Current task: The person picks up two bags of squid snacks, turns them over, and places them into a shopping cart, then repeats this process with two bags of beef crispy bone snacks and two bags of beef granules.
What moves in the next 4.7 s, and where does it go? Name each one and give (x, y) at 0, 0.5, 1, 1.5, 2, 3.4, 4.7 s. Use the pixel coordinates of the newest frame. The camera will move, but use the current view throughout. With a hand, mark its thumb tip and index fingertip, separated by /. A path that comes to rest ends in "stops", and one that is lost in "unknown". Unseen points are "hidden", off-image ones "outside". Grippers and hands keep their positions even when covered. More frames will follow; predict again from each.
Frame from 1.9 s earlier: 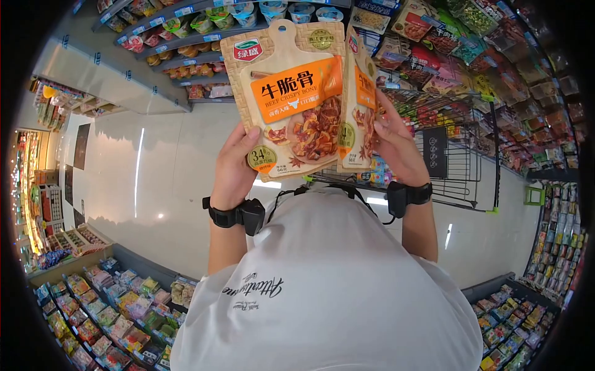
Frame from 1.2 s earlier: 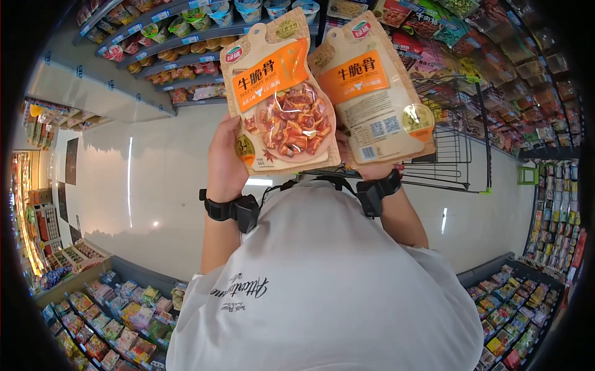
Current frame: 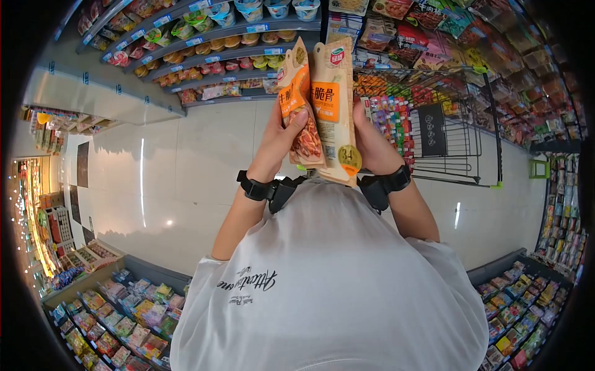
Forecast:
tan and orange beef crispy bone bag: (297, 104) (295, 113) (299, 119) (344, 89) (417, 80) (404, 107) (431, 119)
tan and orange beef crispy bone bag: (335, 109) (344, 118) (366, 124) (423, 110) (467, 104) (462, 112) (469, 114)
left hand: (306, 111)/(296, 93) (284, 119)/(304, 112) (287, 128)/(312, 127) (347, 87)/(377, 89) (420, 79)/(440, 78) (375, 117)/(389, 106) (409, 130)/(420, 122)
right hand: (353, 100)/(320, 99) (369, 103)/(337, 100) (404, 114)/(376, 108) (461, 110)/(442, 100) (496, 111)/(480, 98) (487, 107)/(471, 100) (496, 114)/(481, 103)

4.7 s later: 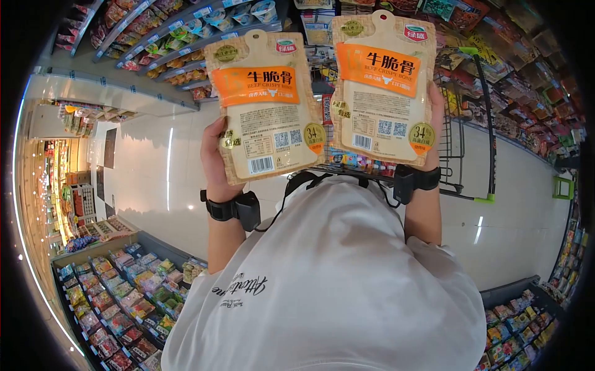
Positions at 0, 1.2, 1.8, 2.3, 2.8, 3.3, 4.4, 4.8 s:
tan and orange beef crispy bone bag: (265, 105) (263, 99) (272, 104) (265, 98) (282, 98) (311, 98) (255, 128) (250, 122)
tan and orange beef crispy bone bag: (383, 90) (383, 88) (381, 94) (379, 89) (374, 79) hidden (303, 122) (309, 117)
left hand: (215, 123)/(237, 113) (215, 123)/(234, 109) (228, 119)/(247, 107) (226, 118)/(243, 104) (236, 117)/(256, 104) (272, 112)/(285, 108) (270, 136)/(280, 124) (222, 119)/(253, 100)
right hand: (433, 86)/(405, 73) (435, 86)/(410, 73) (427, 87)/(397, 77) (427, 85)/(397, 75) (417, 81)/(377, 67) (340, 99)/(314, 101) (311, 112)/(312, 101) (329, 105)/(330, 90)

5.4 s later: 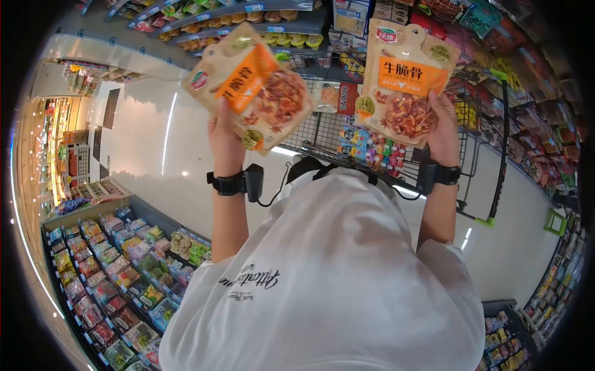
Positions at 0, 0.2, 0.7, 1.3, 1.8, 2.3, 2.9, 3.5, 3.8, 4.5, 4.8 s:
tan and orange beef crispy bone bag: (249, 90) (260, 96) (293, 84) (319, 76) hidden hidden hidden hidden hidden hidden hidden
tan and orange beef crispy bone bag: (405, 83) (375, 90) (291, 121) (314, 106) (316, 89) stops
wire shopping cart with green corners: (386, 139) (386, 139) (386, 139) (386, 139) (386, 139) (386, 139) (383, 123) (387, 117) (399, 116) (397, 128) (397, 128)
left hand: (225, 100)/(237, 91) (230, 100)/(244, 93) (256, 100)/(278, 103) (310, 89)/(308, 84) (312, 100)/(308, 87) (314, 102)/(310, 89) (259, 94)/(259, 89) (274, 116)/(274, 114) (286, 104)/(273, 98) unknown
right hand: (431, 93)/(425, 88) (405, 94)/(399, 89) (312, 113)/(315, 114) (326, 108)/(324, 110) (313, 105)/(311, 105) (319, 102)/(317, 104) (343, 156)/(353, 155) (364, 169)/(367, 172) (389, 163)/(387, 161) unknown

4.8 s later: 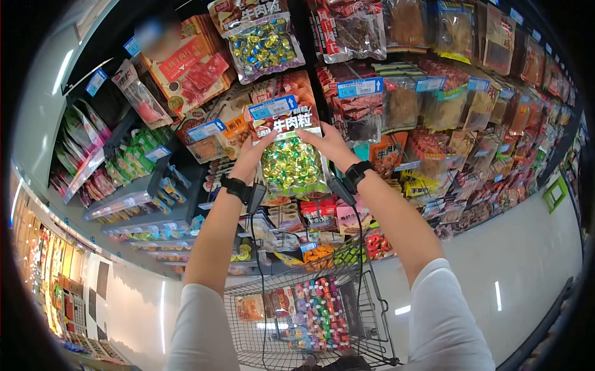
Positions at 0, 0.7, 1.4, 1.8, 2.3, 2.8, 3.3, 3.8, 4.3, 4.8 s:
red and green beef granules bag: hidden hidden (152, 338) (150, 344) (142, 347) (144, 345) (148, 353) (147, 356) (149, 359) (175, 366)
red and green beef granules bag: (291, 151) (269, 291) (195, 341) (194, 345) (204, 341) (212, 341) (208, 345) (216, 343) (222, 344) (234, 361)
left hand: (275, 134)/(268, 128) (225, 300)/(235, 286) (157, 351)/(165, 346) (153, 355)/(160, 353) (135, 356)/(140, 348) (135, 355)/(138, 347) (139, 361)/(142, 353) (138, 363)/(141, 355) (139, 363)/(143, 355) (161, 367)/(166, 358)
right hand: (301, 133)/(305, 128) (260, 316)/(268, 290) (183, 365)/(189, 357) (183, 369)/(188, 365) outside/(192, 366) outside/(200, 364) outside/(196, 366) outside/(203, 364) outside/(207, 365) outside/(200, 366)

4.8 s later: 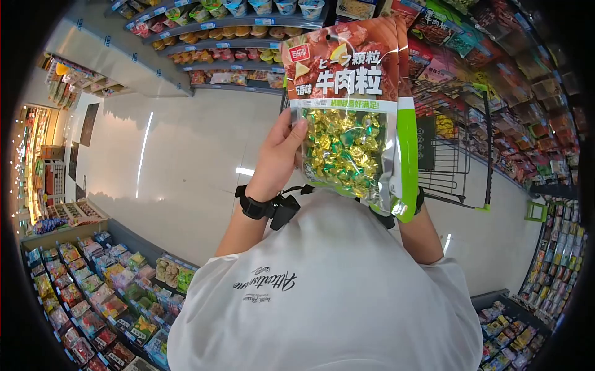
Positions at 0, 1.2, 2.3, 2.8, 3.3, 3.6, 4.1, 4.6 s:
red and green beef granules bag: (344, 113) (343, 143) (321, 103) (317, 118) (340, 126) (347, 118) (351, 126) (403, 120)
red and green beef granules bag: (405, 125) (362, 139) (391, 123) (392, 129) (360, 121) (378, 125) (373, 126) (443, 131)
left hand: (301, 120)/(306, 106) (341, 138)/(343, 123) (325, 117)/(285, 84) (313, 109)/(315, 99) (337, 116)/(344, 111) (345, 120)/(342, 104) (352, 132)/(356, 127) (400, 139)/(396, 125)
right hand: (402, 133)/(379, 119) (375, 132)/(369, 117) (385, 138)/(422, 106) (405, 126)/(413, 99) (374, 111)/(356, 104) (388, 112)/(357, 113) (362, 144)/(388, 118) (442, 148)/(440, 120)

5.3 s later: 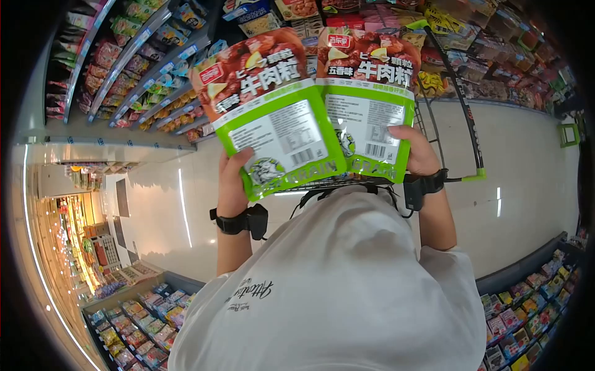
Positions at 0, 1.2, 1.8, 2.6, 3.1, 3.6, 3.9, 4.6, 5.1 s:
red and green beef granules bag: (268, 113) (246, 141) (231, 153) (228, 137) (240, 142) (245, 139) (238, 131) (243, 133) (243, 155)
red and green beef granules bag: (367, 104) (375, 105) (371, 89) (376, 92) (375, 104) (372, 104) (375, 97) (361, 103) (283, 111)
left hand: (247, 150)/(251, 132) (229, 182)/(230, 162) (227, 183)/(225, 166) (229, 193)/(212, 168) (233, 177)/(222, 158) (235, 179)/(229, 161) (236, 185)/(224, 162) (249, 176)/(241, 163) (273, 164)/(258, 146)
right hand: (392, 127)/(374, 114) (414, 140)/(399, 117) (403, 121)/(393, 107) (398, 146)/(392, 114) (401, 144)/(393, 117) (401, 142)/(392, 114) (397, 145)/(387, 116) (385, 138)/(380, 115) (296, 161)/(293, 118)

